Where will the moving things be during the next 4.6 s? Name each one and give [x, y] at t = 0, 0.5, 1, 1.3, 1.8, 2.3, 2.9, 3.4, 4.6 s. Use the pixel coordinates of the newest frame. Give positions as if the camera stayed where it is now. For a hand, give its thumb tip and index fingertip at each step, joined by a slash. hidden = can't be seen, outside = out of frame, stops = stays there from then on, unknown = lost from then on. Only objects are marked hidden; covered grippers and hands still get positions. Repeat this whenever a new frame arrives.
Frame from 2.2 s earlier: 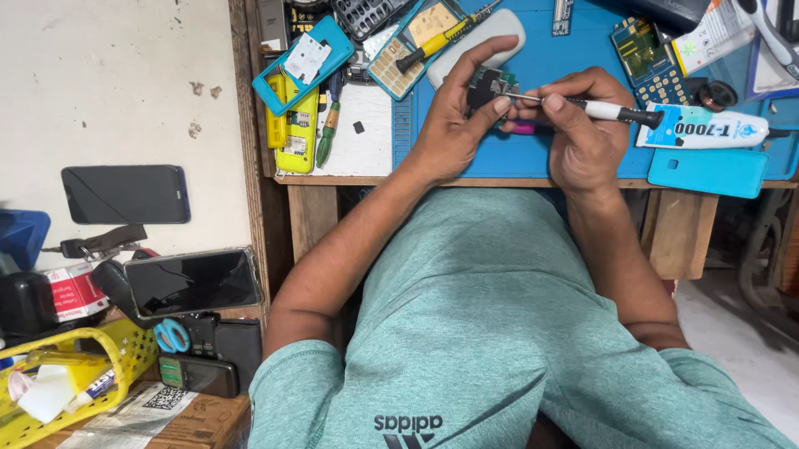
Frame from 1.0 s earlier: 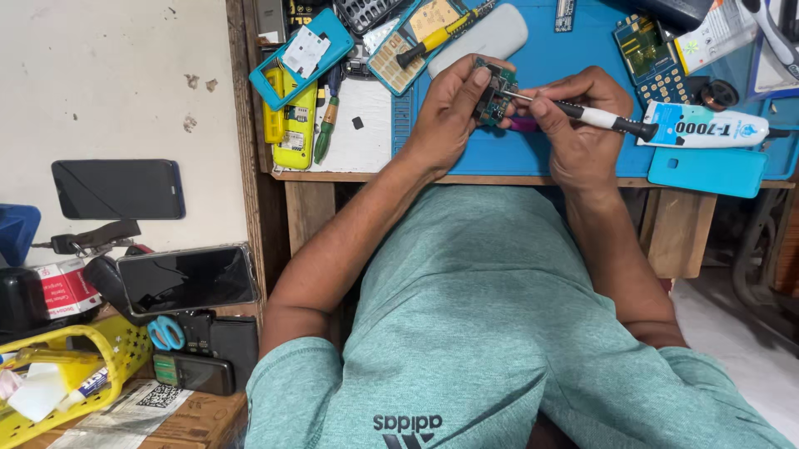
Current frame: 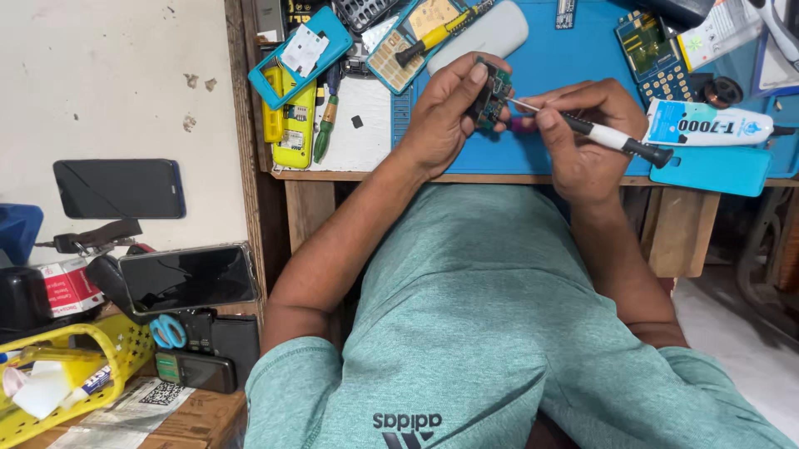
small green circuit board: [489, 94] [496, 94] [493, 96] [494, 97] [494, 96] [485, 101] [494, 108] [497, 107] [511, 109]
black and white screwdriver: [602, 133] [575, 138] [584, 119] [586, 117] [588, 135] [611, 127] [639, 109] [676, 97] [642, 111]
left hand: [478, 66]/[508, 72] [488, 69]/[513, 72] [483, 72]/[512, 75] [486, 72]/[513, 73] [485, 66]/[514, 72] [481, 70]/[509, 75] [491, 82]/[517, 85] [502, 97]/[518, 68] [516, 123]/[519, 53]
right hand: [543, 110]/[555, 107] [516, 113]/[537, 107] [528, 104]/[543, 101] [533, 105]/[544, 100] [531, 110]/[548, 104] [554, 105]/[570, 95] [605, 96]/[599, 106] [654, 86]/[629, 98] [598, 91]/[603, 81]

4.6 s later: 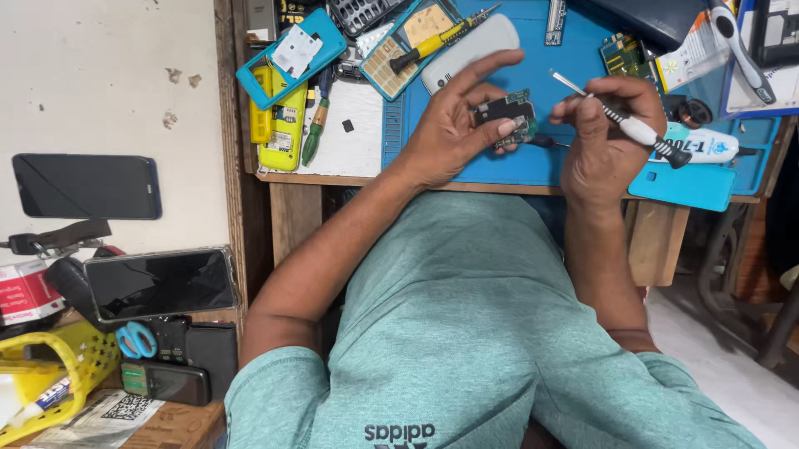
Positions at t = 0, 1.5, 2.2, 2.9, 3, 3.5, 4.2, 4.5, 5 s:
small green circuit board: [506, 117] [503, 109] [507, 107] [513, 108] [514, 109] [527, 114] stops
black and white screwdriver: [629, 123] [586, 82] [543, 71] stops
left hand: [511, 131]/[515, 63] [502, 117]/[503, 67] [508, 128]/[506, 68] [510, 136]/[514, 65] [512, 137]/[516, 67] [499, 110]/[511, 107] [501, 111]/[508, 124] [504, 113]/[511, 123] [507, 116]/[516, 94]
right hand: [590, 103]/[593, 93] [547, 111]/[582, 125] [526, 125]/[536, 110] [525, 116]/[534, 112] [526, 114]/[534, 110] [574, 114]/[545, 113] [575, 103]/[551, 113] [576, 101]/[549, 117] [563, 96]/[552, 90]

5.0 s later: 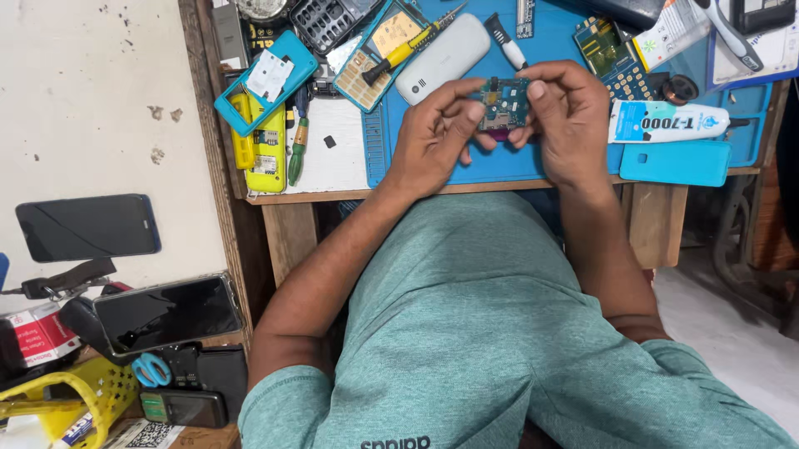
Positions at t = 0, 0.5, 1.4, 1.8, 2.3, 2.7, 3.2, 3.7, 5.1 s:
small green circuit board: [506, 104] [502, 102] [505, 110] [494, 101] [495, 104] [496, 105] [496, 104] [504, 96] [482, 100]
left hand: [478, 109]/[487, 85] [492, 123]/[492, 84] [496, 132]/[492, 93] [486, 121]/[483, 78] [486, 122]/[485, 81] [488, 123]/[489, 78] [487, 121]/[489, 83] [489, 123]/[490, 78] [484, 125]/[474, 58]
right hand: [534, 82]/[524, 77] [531, 84]/[525, 80] [527, 83]/[530, 91] [541, 81]/[521, 84] [530, 86]/[520, 81] [524, 89]/[521, 89] [521, 88]/[519, 87] [518, 99]/[523, 82] [500, 109]/[506, 100]

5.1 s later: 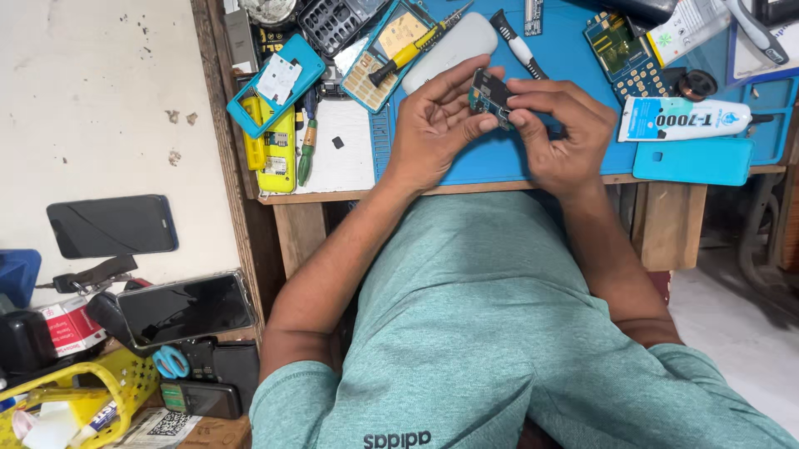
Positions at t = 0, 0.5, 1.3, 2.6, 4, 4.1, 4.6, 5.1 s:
small green circuit board: [492, 99] [492, 97] [484, 85] [484, 88] [480, 88] [479, 88] [477, 77] [481, 86]
black and white screwdriver: [524, 55] [524, 55] [533, 57] [620, 84] [624, 91] [625, 97] [629, 87] [570, 69]
left hand: [494, 123]/[485, 56] [492, 119]/[484, 57] [476, 98]/[477, 47] [486, 116]/[468, 61] [485, 111]/[470, 57] [483, 108]/[471, 55] [469, 92]/[495, 88] [496, 110]/[472, 34]
right hand: [509, 107]/[516, 98] [509, 105]/[515, 99] [538, 84]/[549, 61] [567, 95]/[609, 69] [566, 89]/[591, 73] [566, 92]/[587, 74] [571, 87]/[590, 69] [565, 101]/[585, 71]

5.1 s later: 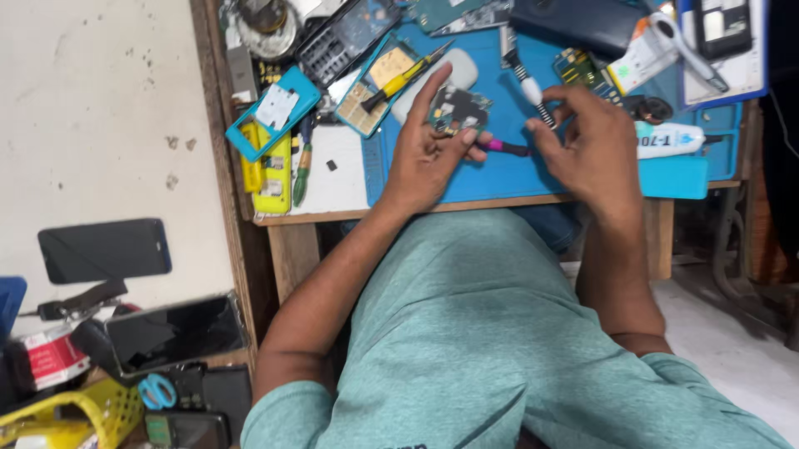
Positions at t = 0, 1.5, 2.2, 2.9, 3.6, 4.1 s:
small green circuit board: [458, 112] [446, 124] [442, 125] [441, 114] [458, 122] [455, 129]
black and white screwdriver: [536, 97] [518, 82] stops
pink and black screwdriver: [498, 146] [560, 105] [575, 96] [561, 110] [558, 129] [560, 95]
left hand: [472, 133]/[447, 67] [445, 112]/[452, 98] [451, 118]/[446, 98] [441, 109]/[439, 90] [446, 112]/[454, 86] [448, 111]/[461, 91]
right hand: [534, 125]/[549, 99] [527, 109]/[545, 88] [532, 97]/[539, 81] [500, 115]/[520, 98] [519, 112]/[533, 86] [531, 97]/[546, 80]

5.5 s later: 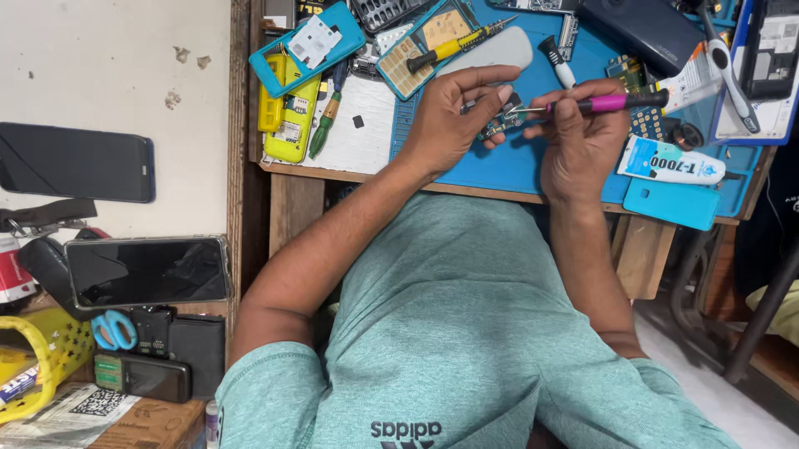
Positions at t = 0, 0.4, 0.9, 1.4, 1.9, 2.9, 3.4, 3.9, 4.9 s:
pink and black screwdriver: [599, 104] [589, 99] [605, 101] [604, 122] [595, 124] [591, 110] [597, 106] [624, 115] [648, 105]
left hand: [508, 91]/[519, 72] [502, 86]/[525, 83] [499, 84]/[524, 90] [498, 86]/[523, 92] [502, 88]/[522, 92] [497, 79]/[522, 76] [500, 81]/[523, 75] [499, 83]/[522, 70] [519, 118]/[535, 76]
right hand: [570, 99]/[574, 92] [568, 95]/[562, 93] [592, 94]/[583, 92] [560, 120]/[579, 101] [543, 122]/[567, 108] [552, 110]/[567, 98] [563, 106]/[574, 96] [580, 107]/[602, 98] [593, 105]/[649, 79]

